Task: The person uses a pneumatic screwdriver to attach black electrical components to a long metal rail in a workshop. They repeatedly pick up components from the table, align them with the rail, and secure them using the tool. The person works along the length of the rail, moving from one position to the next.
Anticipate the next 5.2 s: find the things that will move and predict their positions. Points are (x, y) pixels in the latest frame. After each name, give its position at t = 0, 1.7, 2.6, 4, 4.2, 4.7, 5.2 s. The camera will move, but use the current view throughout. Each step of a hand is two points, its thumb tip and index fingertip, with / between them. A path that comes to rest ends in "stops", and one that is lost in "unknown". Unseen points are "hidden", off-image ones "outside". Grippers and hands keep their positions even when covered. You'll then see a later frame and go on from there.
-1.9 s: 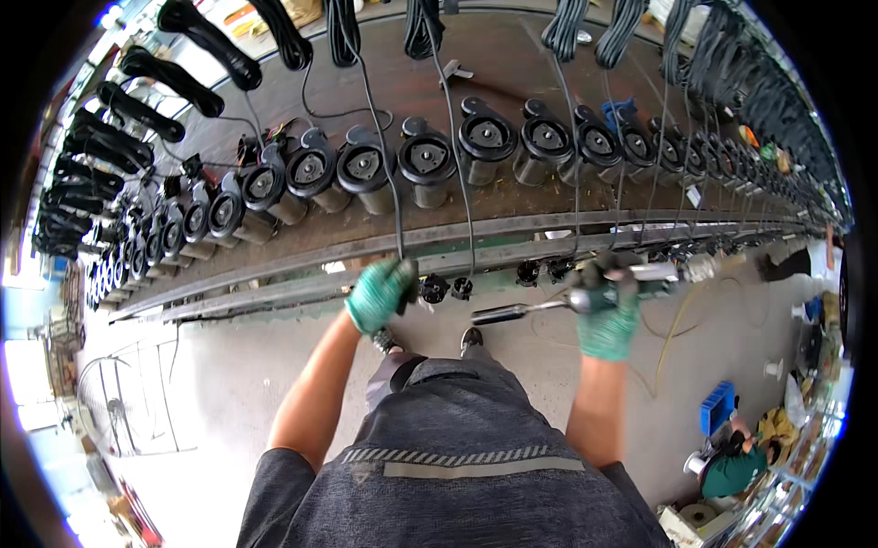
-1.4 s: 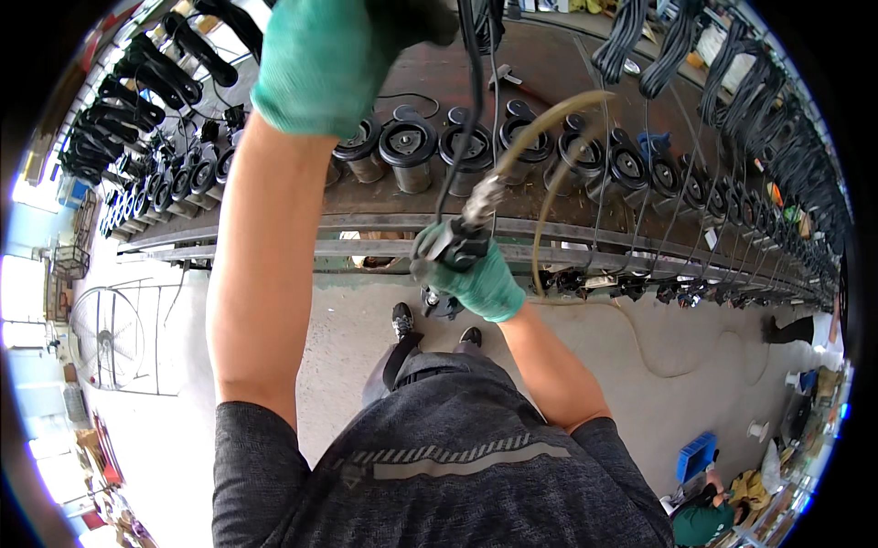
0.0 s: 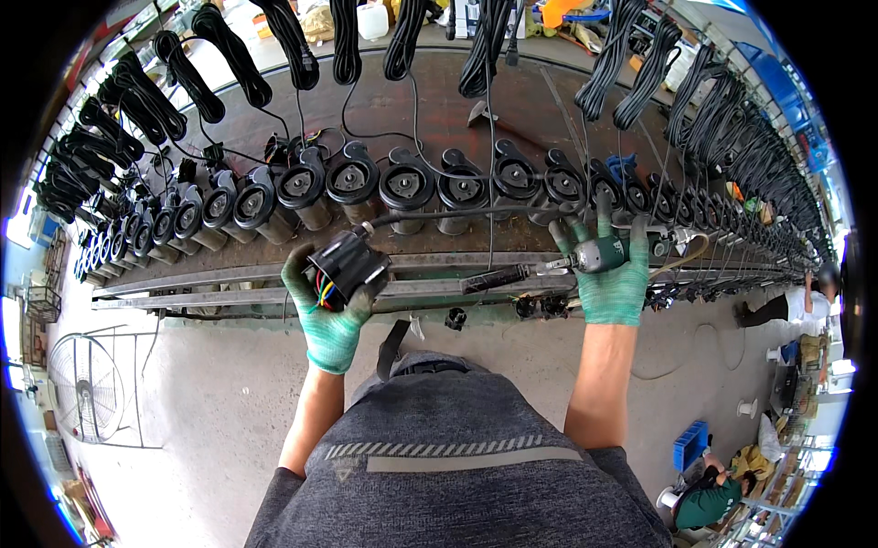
pneumatic screwdriver with long black socket: (587, 258) (605, 274) (593, 280) (600, 257) (602, 255) (615, 241) (646, 281)
black plastic cap with cable and wires: (347, 269) (360, 305) (428, 319) (434, 313) (437, 310) (435, 273) (299, 124)
left hand: (378, 293)/(317, 244) (382, 358)/(335, 263) (439, 371)/(421, 269) (451, 361)/(422, 272) (460, 350)/(436, 275) (440, 273)/(469, 245) (292, 115)/(307, 102)
right hand: (646, 219)/(617, 211) (658, 255)/(628, 246) (646, 247)/(632, 242) (652, 220)/(635, 221) (656, 221)/(639, 217) (686, 247)/(657, 221) (693, 282)/(676, 266)

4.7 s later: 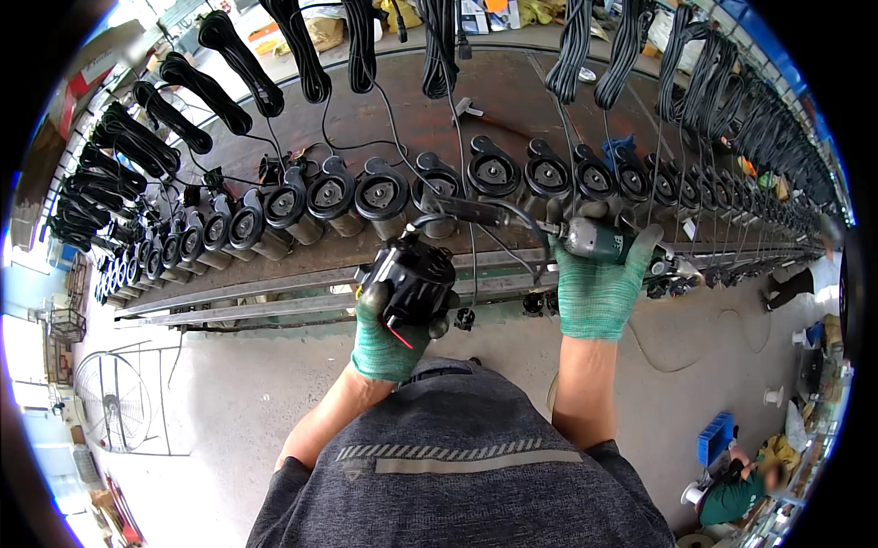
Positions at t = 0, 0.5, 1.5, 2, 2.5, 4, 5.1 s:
pneumatic screwdriver with long black socket: (579, 237) (635, 277) (668, 321) (686, 335) (684, 333) (633, 250) (655, 271)
black plastic cap with cable and wires: (409, 281) (277, 148) (373, 120) stops
black plastic cap with cable and wires: (464, 319) (464, 319) hidden hidden hidden (546, 289) (446, 309)
left hand: (377, 289)/(420, 255) (254, 147)/(270, 131) (376, 224)/(379, 215) (397, 139)/(398, 135) (497, 284)/(491, 268) (522, 267)/(545, 279) (511, 333)/(464, 255)
right hand: (667, 237)/(627, 209) (689, 275)/(668, 257) (715, 332)/(699, 315) (733, 346)/(720, 331) (728, 324)/(716, 318) (705, 198)/(678, 193) (700, 243)/(687, 236)

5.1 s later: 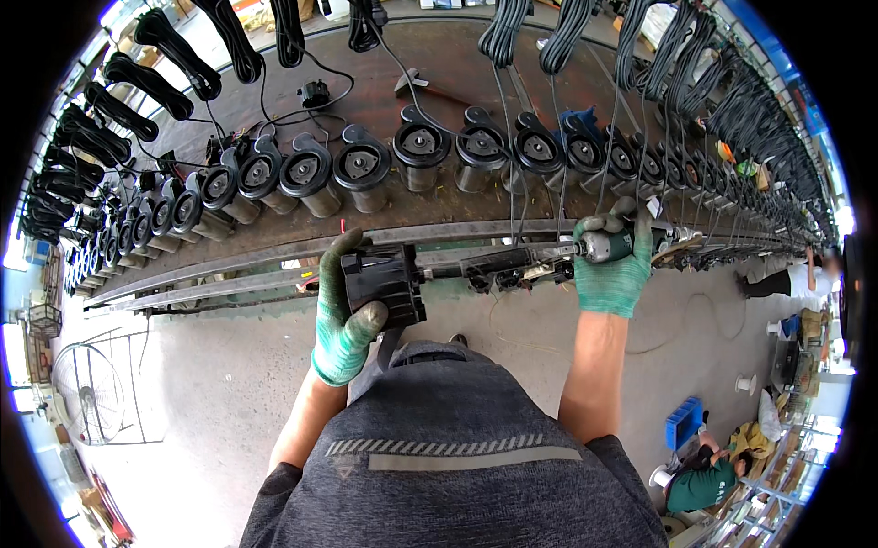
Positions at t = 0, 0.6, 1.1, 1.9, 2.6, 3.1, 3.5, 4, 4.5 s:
pneumatic screwdriver with long black socket: (593, 247) (589, 253) (582, 264) (585, 261) (595, 256) (608, 250) (627, 259) (664, 303) (665, 314)
black plastic cap with cable and wires: (383, 285) (387, 296) (385, 293) (404, 310) (417, 328) (387, 278) (263, 202) (347, 110) (346, 125)
left hand: (382, 315)/(352, 230) (385, 330)/(366, 237) (377, 316)/(365, 238) (418, 365)/(377, 259) (445, 373)/(437, 319) (368, 285)/(403, 247) (236, 208)/(256, 167) (334, 88)/(336, 88) (356, 217)/(361, 222)
right hand: (649, 217)/(633, 208) (657, 226)/(643, 215) (647, 241)/(635, 230) (640, 227)/(625, 229) (654, 225)/(631, 221) (686, 253)/(660, 228) (685, 260)/(660, 243) (713, 311)/(697, 296) (711, 326)/(698, 312)

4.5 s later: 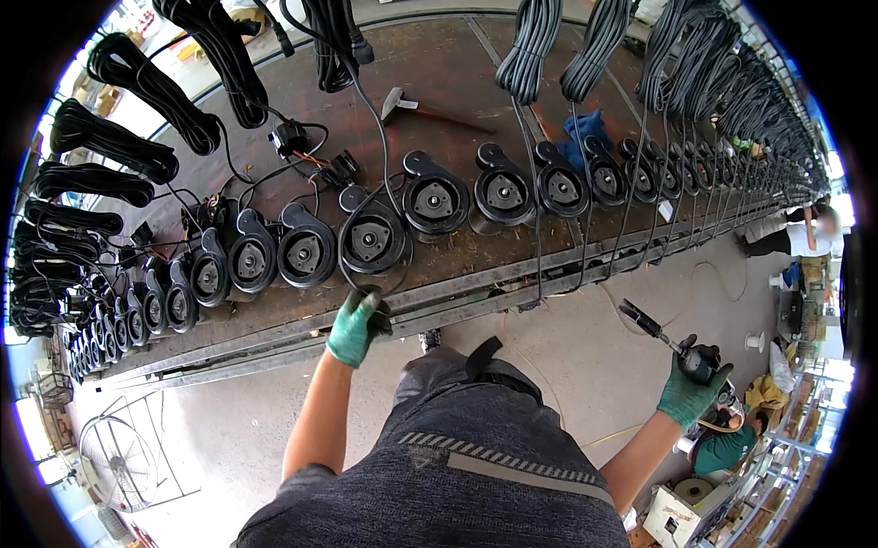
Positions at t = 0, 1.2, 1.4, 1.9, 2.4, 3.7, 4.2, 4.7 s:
pneumatic screwdriver with long black socket: (690, 358) (702, 350) (674, 336) (627, 361) (670, 341) (701, 296) (708, 316) (697, 312)
black plastic cap with cable and wires: (504, 301) (504, 301) (499, 320) (531, 314) (538, 288) (494, 342) (493, 337) (504, 337)
left hand: (376, 298)/(381, 296) (545, 302)/(539, 299) (583, 293)/(572, 310) (668, 200)/(654, 184) (571, 335)/(582, 287) (556, 398)/(565, 340) (585, 411)/(558, 336) (600, 421)/(570, 344)
right hand: (731, 369)/(720, 356) (739, 335)/(730, 328) (704, 315)/(691, 307) (636, 345)/(615, 334) (716, 286)/(702, 294) (742, 262)/(730, 266) (757, 294)/(745, 286) (740, 285)/(726, 285)

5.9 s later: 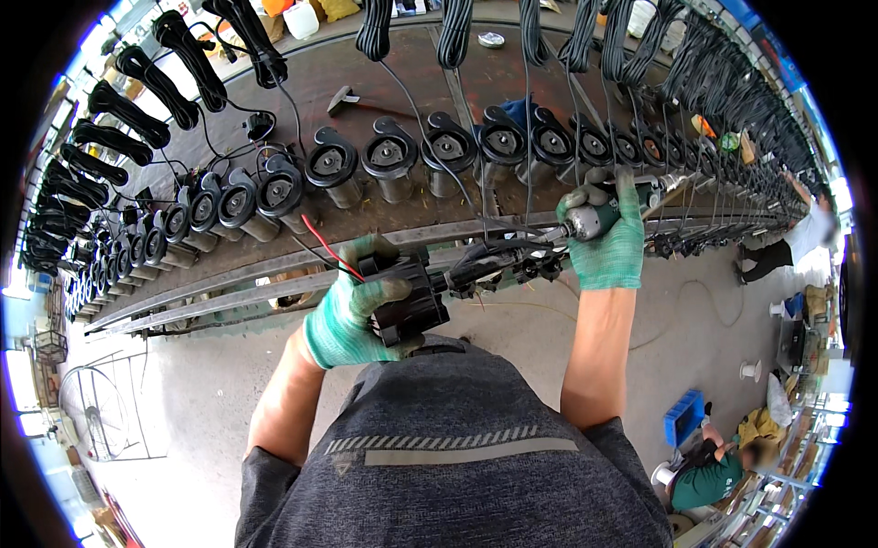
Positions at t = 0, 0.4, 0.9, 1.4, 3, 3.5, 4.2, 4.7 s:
pneumatic screwdriver with long black socket: (582, 223) (605, 236) (623, 242) (666, 299) (725, 338) (803, 397) (594, 265) (592, 236)
black plastic cap with cable and wires: (405, 296) (386, 301) (270, 210) (350, 92) (328, 118) stops
black plastic cap with cable and wires: (461, 283) (461, 283) (461, 283) (461, 283) (460, 283) (501, 291) (551, 242) (534, 223)
left hand: (414, 345)/(411, 288) (393, 364)/(412, 267) (236, 222)/(272, 179) (353, 80)/(340, 80) (459, 259)/(460, 264) (482, 231)/(479, 220) (589, 67)/(596, 76) (502, 224)/(533, 216)
right hand: (631, 174)/(608, 175) (663, 185)/(637, 182) (676, 242)/(655, 226) (709, 302)/(696, 292) (760, 323)/(753, 320) (838, 346)/(827, 340) (612, 222)/(587, 220) (641, 181)/(619, 196)

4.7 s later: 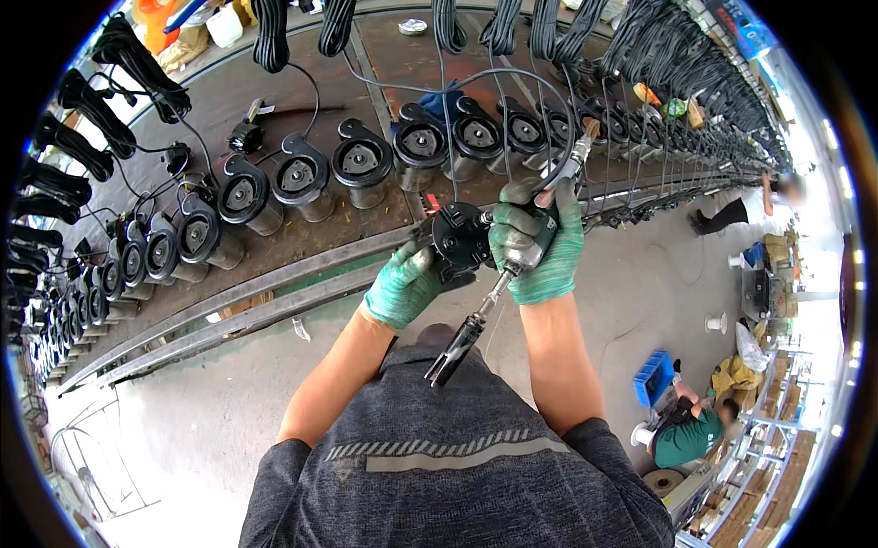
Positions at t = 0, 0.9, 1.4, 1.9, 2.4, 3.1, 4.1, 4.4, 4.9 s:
pneumatic screwdriver with long black socket: (521, 255) (596, 189) (591, 185) (599, 195) (604, 208) (598, 197) (595, 188) (610, 184) (634, 169)
black plastic cap with cable and wires: (460, 236) (425, 257) (450, 268) (461, 290) (466, 291) (464, 282) (461, 285) (453, 267) (341, 198)
left hand: (420, 250)/(457, 228) (460, 281)/(387, 199) (506, 321)/(411, 222) (495, 341)/(469, 241) (498, 336)/(477, 244) (497, 327)/(470, 248) (496, 326)/(459, 252) (488, 299)/(440, 235) (306, 197)/(335, 164)
right hand: (578, 185)/(552, 206) (642, 155)/(627, 152) (633, 151)/(616, 150) (636, 157)/(621, 158) (641, 172)/(622, 172) (636, 160)/(623, 162) (637, 151)/(619, 153) (663, 173)/(649, 152) (680, 180)/(673, 154)

